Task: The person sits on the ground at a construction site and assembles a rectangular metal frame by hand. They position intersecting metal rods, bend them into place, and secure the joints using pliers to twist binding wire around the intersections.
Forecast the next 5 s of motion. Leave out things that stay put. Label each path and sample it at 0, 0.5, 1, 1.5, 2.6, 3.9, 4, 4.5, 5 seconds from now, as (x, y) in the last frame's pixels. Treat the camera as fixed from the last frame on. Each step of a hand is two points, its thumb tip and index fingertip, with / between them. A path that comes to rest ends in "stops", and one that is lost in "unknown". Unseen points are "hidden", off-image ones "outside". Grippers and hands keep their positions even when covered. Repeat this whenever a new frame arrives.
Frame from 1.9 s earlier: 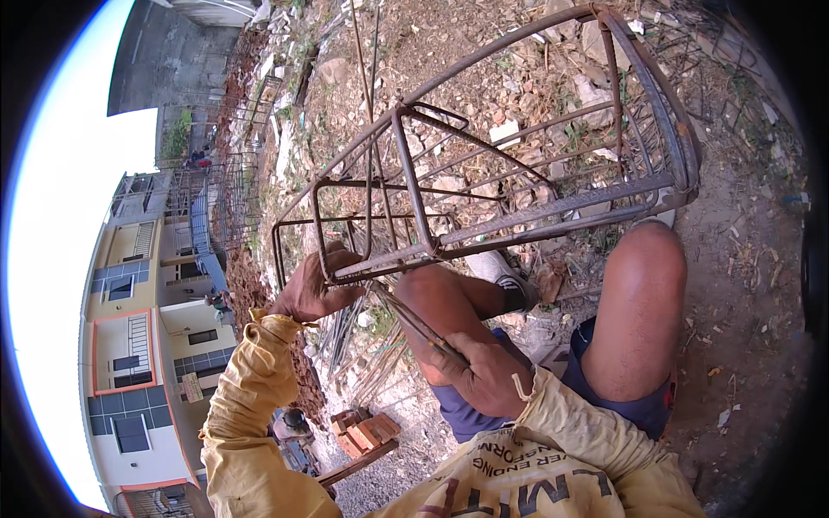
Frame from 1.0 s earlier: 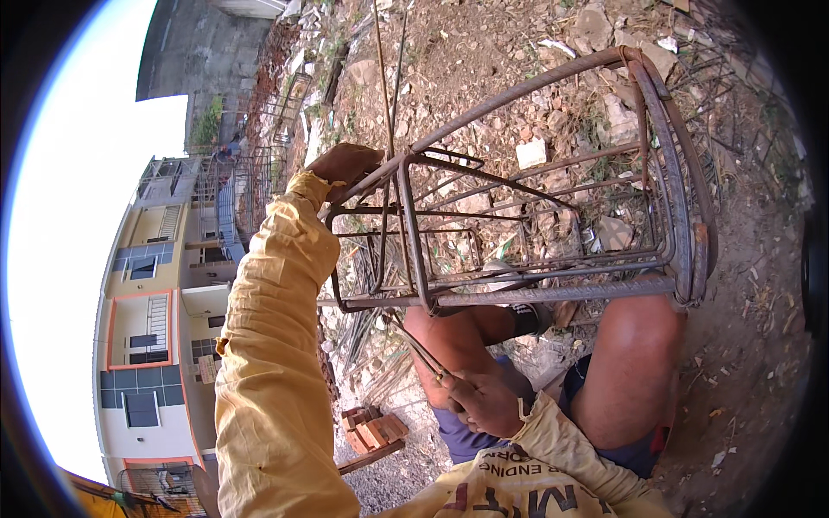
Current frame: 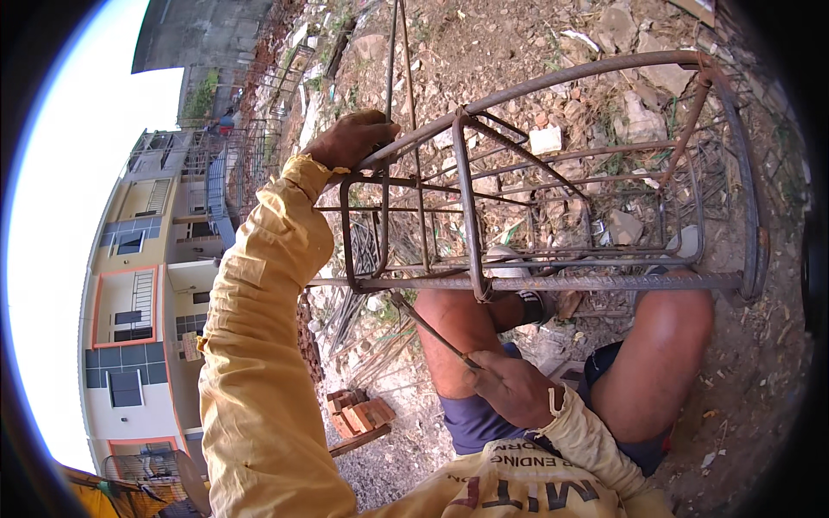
rusty rebar cage frame: (525, 201) (532, 192) (541, 184) (543, 179) (543, 177) (512, 190) (512, 189) (519, 185) (510, 187)
metal pliers with yellow-trimmed handles: (438, 337) (444, 333) (449, 336) (437, 343) (439, 340) (453, 344) (462, 339) stops
left hand: (382, 146)/(397, 135) (392, 154)/(395, 135) (399, 152)/(397, 138) (406, 150)/(400, 137) (406, 142)/(398, 130) (418, 122)/(418, 113) (419, 121)/(420, 114) (428, 120)/(424, 108) (428, 120)/(429, 115)
right hand: (471, 374)/(468, 366) (477, 361)/(487, 360) (468, 384)/(477, 370) (454, 397)/(457, 402) (461, 384)/(461, 389) (452, 394)/(466, 370) (462, 396)/(484, 361) (491, 356)/(486, 385) (475, 383)/(493, 369)

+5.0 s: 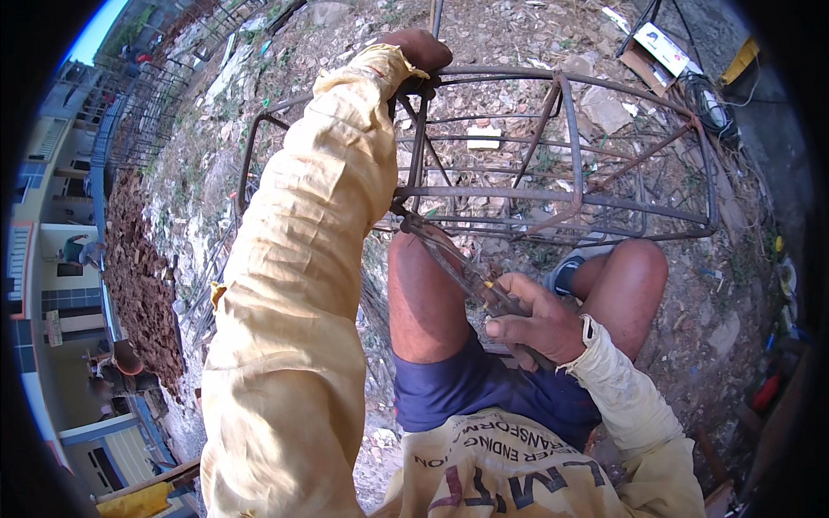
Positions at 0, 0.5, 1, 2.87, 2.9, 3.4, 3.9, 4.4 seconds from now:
rusty rebar cage frame: (486, 155) (486, 156) (480, 155) (484, 152) (486, 152) (484, 155) (482, 150) (512, 155)
metal pliers with yellow-trimmed handles: (464, 272) (460, 273) (471, 270) (467, 287) (469, 293) (513, 296) (522, 316) (608, 316)
left hand: (435, 74)/(433, 71) (427, 72)/(426, 68) (441, 71)/(437, 70) (432, 77)/(427, 74) (430, 78)/(426, 74) (427, 85)/(425, 77) (414, 79)/(419, 75) (400, 65)/(408, 59)
right hand: (493, 320)/(489, 314) (506, 286)/(486, 321) (492, 334)/(499, 323) (504, 293)/(471, 334) (499, 296)/(465, 335) (487, 332)/(466, 342) (528, 346)/(519, 315) (585, 370)/(589, 318)

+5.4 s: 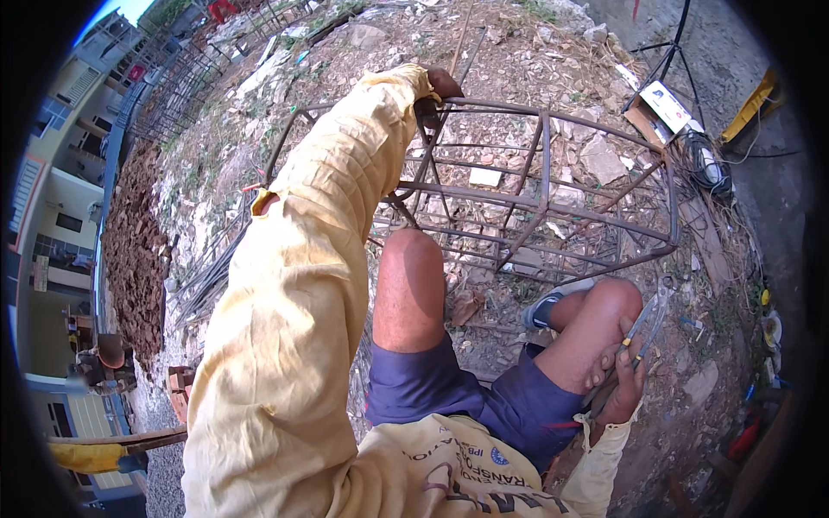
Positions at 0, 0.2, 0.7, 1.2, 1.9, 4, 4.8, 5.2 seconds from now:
rusty rebar cage frame: (486, 188) (461, 179) (461, 179) (461, 179) (461, 179) (461, 179) (474, 193) (479, 235)
metal pliers with yellow-trimmed handles: (644, 330) (642, 333) (647, 220) (491, 207) (506, 223) hidden (684, 175) (699, 205)
thin piece of binding wire: hidden hidden hidden hidden (315, 299) (296, 88) hidden hidden
left hand: (442, 113)/(452, 104) (399, 39)/(382, 39) (269, 283)/(277, 287) (340, 297)/(337, 303) (304, 299)/(310, 304) (315, 83)/(317, 86) (431, 112)/(408, 121) (424, 102)/(415, 130)
right hand: (626, 349)/(623, 322) (619, 351)/(621, 323) (608, 263)/(611, 248) (467, 284)/(493, 251) (471, 301)/(503, 282) unknown

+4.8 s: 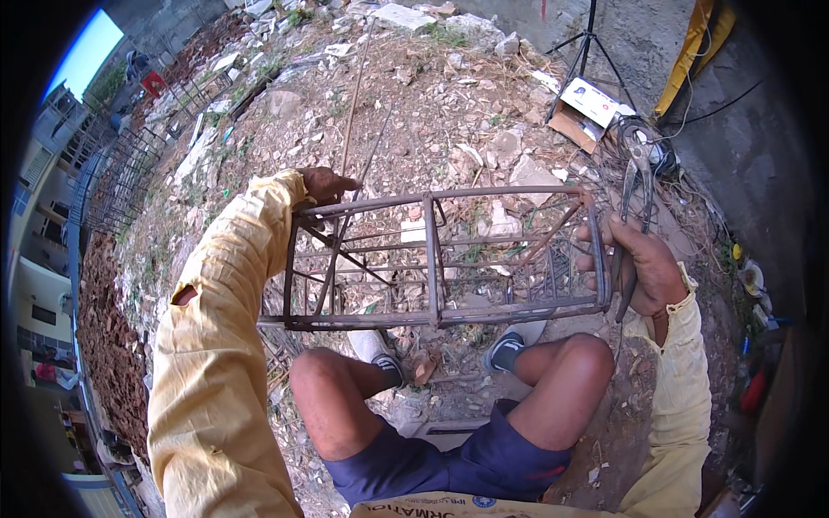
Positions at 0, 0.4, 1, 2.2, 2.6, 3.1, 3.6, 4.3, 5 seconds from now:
rusty rebar cage frame: (427, 259) (436, 303) (429, 330) (457, 237) (458, 243) (461, 228) stops
metal pliers with yellow-trimmed handles: (633, 214) (653, 245) (685, 339) (671, 323) (677, 296) (614, 291) (503, 347) (541, 324) (476, 329)
thin piece of binding wire: hidden hidden hidden hidden hidden hidden (485, 354) (448, 320) (419, 293)
left hand: (373, 186)/(354, 195) (362, 179)/(360, 206) (308, 169)/(304, 201) (448, 258)/(443, 270) (445, 248)/(426, 230) (417, 297)/(407, 270) (477, 340)/(488, 348) (381, 258)/(396, 258) (418, 294)/(420, 289)
right hand: (628, 218)/(615, 233) (628, 262)/(618, 280) (654, 328)/(634, 341) (646, 332)/(629, 340) (658, 287)/(644, 292) (602, 276)/(591, 278) (484, 366)/(478, 368) (518, 336)/(523, 334) (470, 340)/(474, 337)

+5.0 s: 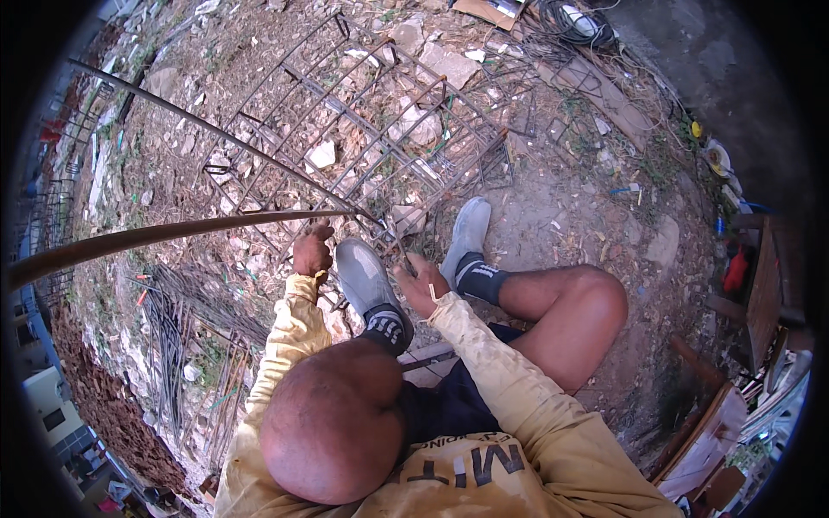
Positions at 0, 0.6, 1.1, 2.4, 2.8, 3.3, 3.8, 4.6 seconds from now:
metal pliers with yellow-trimmed handles: (402, 253) (398, 237) (394, 238) (416, 175) (453, 169) (452, 207) (408, 245) (412, 251)
thin piece of binding wire: (332, 229) (366, 233) (345, 222) hidden hidden hidden hidden hidden
left hand: (330, 231)/(331, 223) (358, 228)/(362, 227) (334, 214)/(338, 219) (253, 190)/(298, 225) (253, 171)/(290, 212) (263, 171)/(295, 220) (268, 175)/(297, 226) (264, 187)/(308, 200)
right hand: (397, 269)/(403, 261) (405, 255)/(410, 235) (423, 250)/(412, 227) (408, 207)/(405, 190) (443, 230)/(452, 203) (439, 237)/(444, 223) (422, 252)/(427, 227) (416, 277)/(419, 270)

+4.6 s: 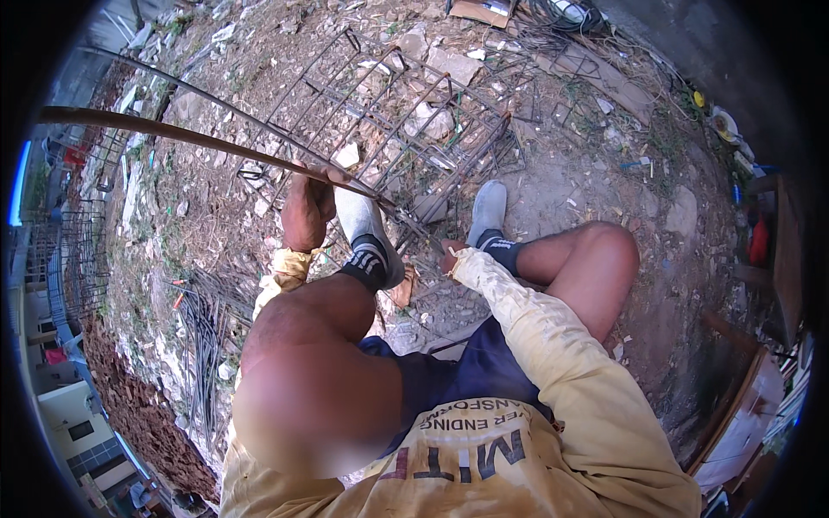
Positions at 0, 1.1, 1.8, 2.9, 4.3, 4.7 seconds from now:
metal pliers with yellow-trimmed handles: (427, 237) (440, 213) (426, 238) (459, 223) (439, 238) (431, 261)
thin piece of binding wire: hidden hidden (411, 220) (424, 219) (421, 256) (404, 264)
left hand: (284, 170)/(323, 182) (324, 222)/(349, 240) (416, 209)/(405, 200) (427, 211)/(411, 216) (422, 259)/(421, 262) (384, 261)/(401, 267)
right hand: (433, 261)/(436, 255) (422, 227)/(422, 230) (441, 224)/(435, 229) (447, 234)/(460, 232) (440, 255)/(449, 249) (438, 267)/(445, 261)

